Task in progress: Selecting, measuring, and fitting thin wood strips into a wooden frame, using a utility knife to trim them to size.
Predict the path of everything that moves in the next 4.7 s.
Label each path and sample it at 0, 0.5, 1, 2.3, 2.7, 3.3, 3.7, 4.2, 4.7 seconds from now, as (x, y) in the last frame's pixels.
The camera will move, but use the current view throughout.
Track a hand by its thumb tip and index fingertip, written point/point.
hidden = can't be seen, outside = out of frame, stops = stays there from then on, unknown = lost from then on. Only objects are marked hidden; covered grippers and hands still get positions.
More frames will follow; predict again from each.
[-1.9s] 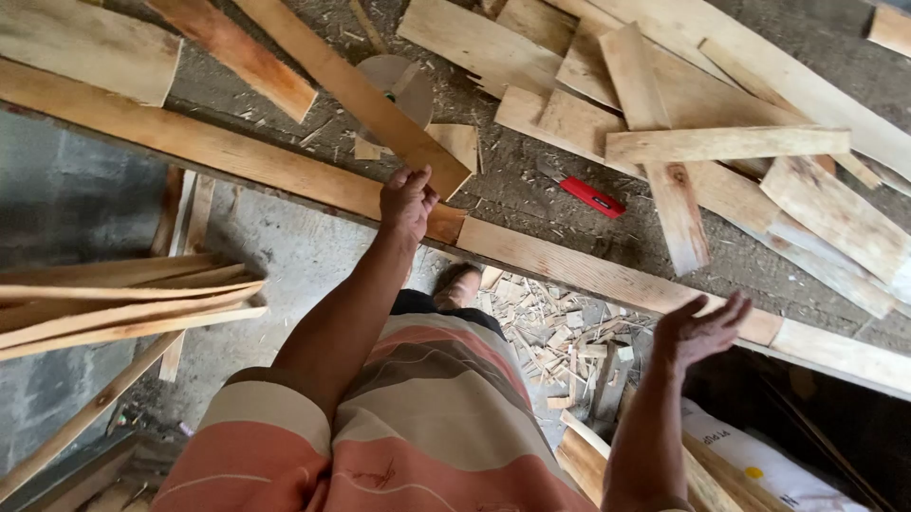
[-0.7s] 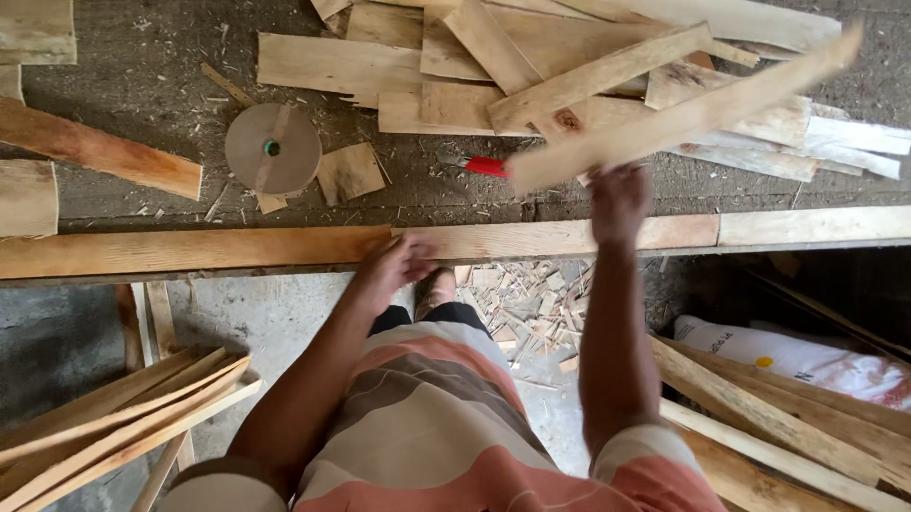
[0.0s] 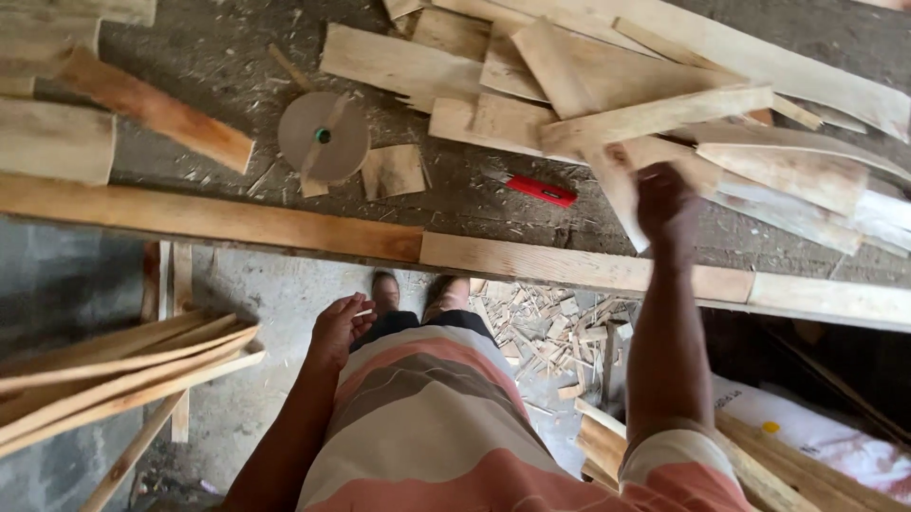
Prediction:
long pale wood strip: hidden hidden (107, 494) (107, 494) (107, 494) outside (74, 448) (94, 346) (160, 237)
left hand: (356, 296)/(365, 298) (331, 367)/(343, 372) (303, 413)/(307, 409) outside outside outside (33, 471)/(28, 471) (36, 384)/(40, 377) (94, 303)/(96, 296)
right hand: (674, 168)/(672, 170) (442, 264)/(441, 260) (406, 291)/(401, 277) (398, 269)/(399, 256) (390, 270)/(391, 257) (381, 270)/(381, 259) (319, 285)/(316, 271) (214, 334)/(194, 320) (124, 302)/(125, 295)

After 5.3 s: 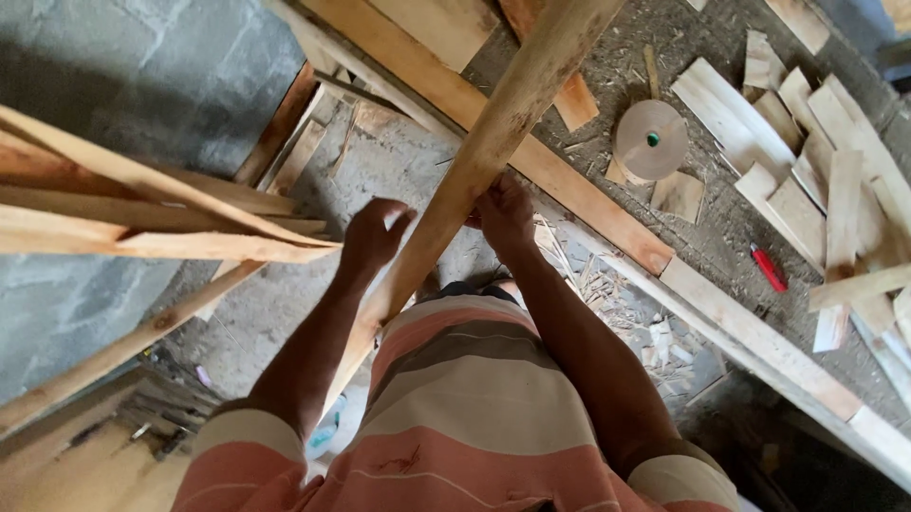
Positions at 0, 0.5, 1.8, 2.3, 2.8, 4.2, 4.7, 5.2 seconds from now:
long pale wood strip: (484, 149) (527, 164) (613, 258) (676, 243) (682, 256) (793, 324) (865, 307) (855, 281)
left hand: (412, 216)/(403, 209) (419, 277)/(422, 237) (590, 271)/(598, 255) (602, 209)/(603, 203) (555, 36)/outside (730, 152)/(724, 140) (845, 137)/(837, 132) (861, 107)/(867, 96)
right hand: (476, 188)/(473, 180) (489, 201)/(490, 193) (661, 288)/(664, 272) (829, 330)/(846, 322) (866, 387)/(884, 379) (909, 378)/outside outside outside

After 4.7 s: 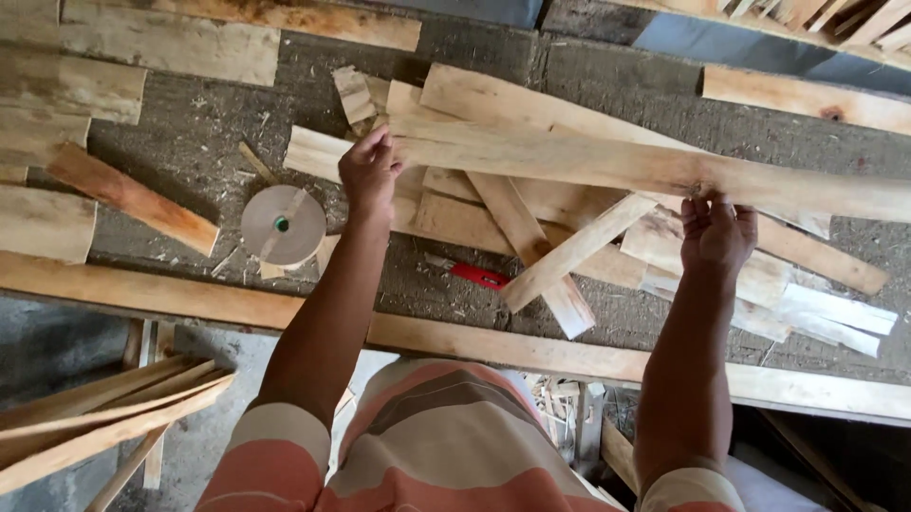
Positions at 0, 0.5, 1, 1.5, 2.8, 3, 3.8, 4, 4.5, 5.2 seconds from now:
long pale wood strip: (655, 168) (679, 118) (657, 115) (657, 108) (653, 97) (646, 97) (646, 97) (646, 97) (646, 97) (650, 90)
red utility knife: (475, 273) (475, 273) (475, 273) (475, 273) (475, 273) (475, 273) (475, 273) (449, 286) (460, 300) (673, 263)
left hand: (387, 134)/(388, 127) (431, 59)/(428, 45) (425, 64)/(429, 32) (430, 59)/(437, 26) (424, 47)/(429, 34) (421, 51)/(428, 39) (320, 287)/(318, 278) (340, 287)/(338, 280) (432, 128)/(431, 117) (636, 100)/(643, 80)
right hand: (724, 190)/(732, 185) (729, 118)/(726, 117) (710, 94)/(702, 98) (695, 97)/(690, 102) (729, 114)/(725, 118) (724, 167)/(716, 173) (485, 306)/(485, 297) (462, 298)/(472, 295) (462, 304)/(459, 288) (702, 256)/(677, 239)

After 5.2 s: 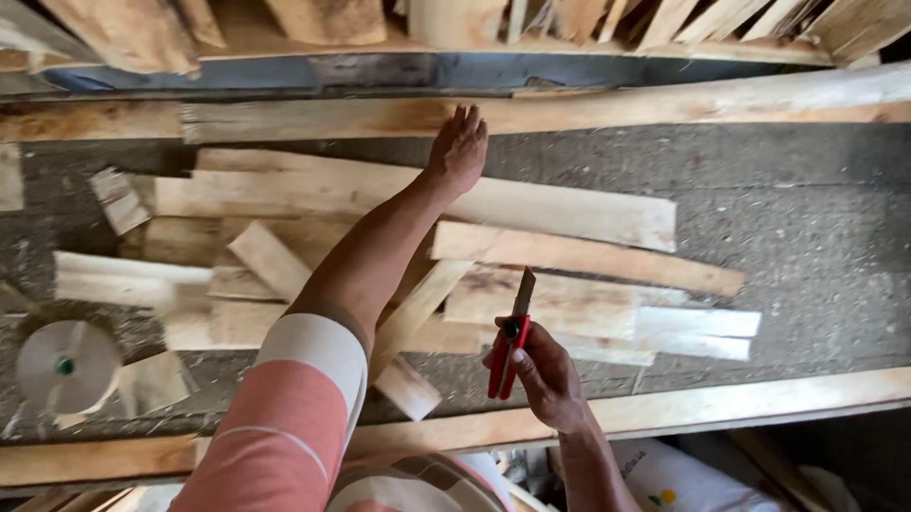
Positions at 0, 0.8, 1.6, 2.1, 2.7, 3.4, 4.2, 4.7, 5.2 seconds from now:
long pale wood strip: (520, 114) (430, 121) (436, 125) (433, 130) stops
red utility knife: (510, 346) (498, 134) (506, 138) (501, 142) (500, 157) (510, 147) (503, 140) (505, 156) (511, 153)
left hand: (479, 145)/(480, 122) (463, 136)/(483, 106) (454, 142)/(473, 132) (477, 147)/(489, 110) (476, 142)/(490, 120) (474, 143)/(488, 109) (483, 148)/(489, 124) (484, 146)/(490, 135) (479, 139)/(482, 114)
right hand: (514, 350)/(500, 324) (511, 154)/(512, 128) (508, 162)/(519, 124) (513, 156)/(510, 126) (515, 174)/(507, 140) (519, 158)/(519, 136) (518, 156)/(512, 130) (522, 168)/(509, 147) (519, 161)/(516, 141)

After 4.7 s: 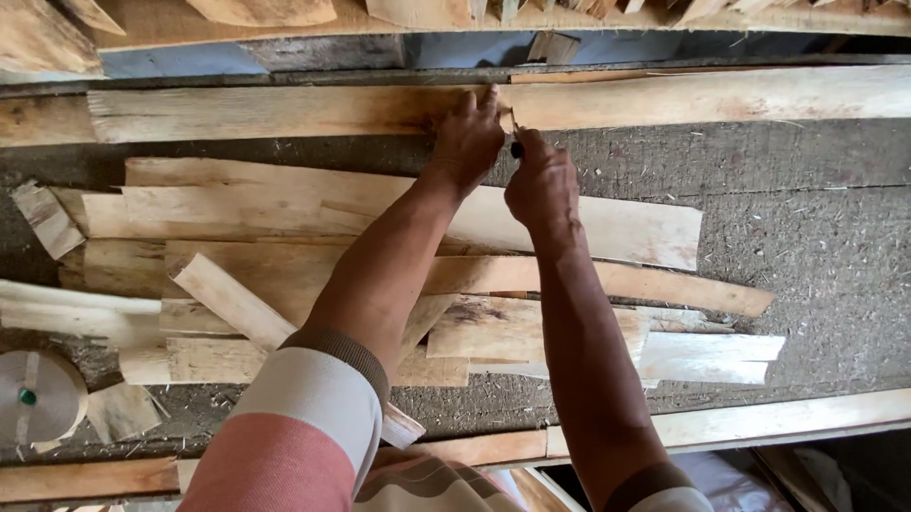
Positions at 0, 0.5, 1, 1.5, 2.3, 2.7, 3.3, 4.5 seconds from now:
long pale wood strip: (434, 108) (430, 112) (427, 106) (431, 110) (423, 120) (425, 118) (308, 103) (334, 85)
pale wood strip offcut: hidden hidden hidden hidden hidden hidden (777, 204) (690, 185)
red utility knife: (517, 142) (523, 139) (514, 125) (515, 127) (622, 161) (727, 117) (753, 214) (721, 211)
left hand: (492, 133)/(499, 120) (486, 124)/(490, 94) (486, 130)/(490, 95) (497, 128)/(492, 86) (494, 122)/(488, 92) (485, 131)/(496, 97) (462, 119)/(484, 82) (162, 116)/(154, 96)
right hand: (535, 161)/(520, 136) (532, 154)/(528, 130) (524, 146)/(527, 113) (522, 150)/(524, 114) (591, 174)/(597, 162) (694, 104)/(723, 90) (720, 195)/(738, 194) (512, 100)/(510, 72)

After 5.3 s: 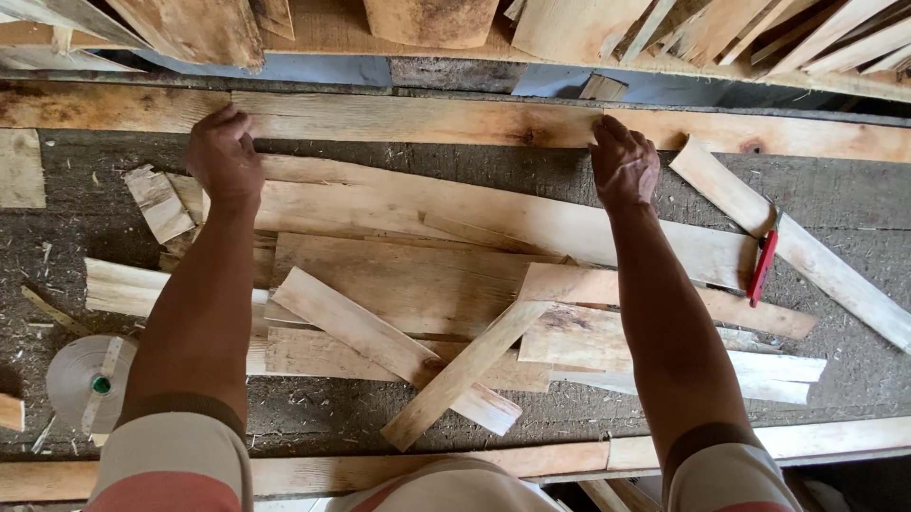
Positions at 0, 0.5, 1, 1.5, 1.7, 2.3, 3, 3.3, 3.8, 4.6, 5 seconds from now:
long pale wood strip: (416, 119) (421, 124) (399, 194) (399, 194) (399, 194) (399, 194) hidden hidden hidden hidden hidden
brown paper tape roll: (95, 384) (95, 384) (95, 384) (95, 384) (95, 384) (62, 482) outside outside outside outside outside
short wood strip with knot and white tip: (396, 350) (396, 350) (396, 350) (396, 350) (396, 350) (396, 350) (396, 350) (396, 350) (379, 425) (369, 453) (369, 453)
left hand: (244, 131)/(248, 119) (258, 130)/(245, 113) (259, 382)/(221, 372) outside (166, 503)/outside (209, 425)/(125, 383) (247, 494)/(174, 433) outside/(300, 478) outside/(348, 464) outside outside/(306, 494)
right hand: (588, 147)/(595, 127) (588, 149)/(599, 124) (580, 276)/(589, 253) outside outside outside outside/(422, 496) (462, 448)/(452, 438) (462, 425)/(458, 420) outside outside/(510, 510)

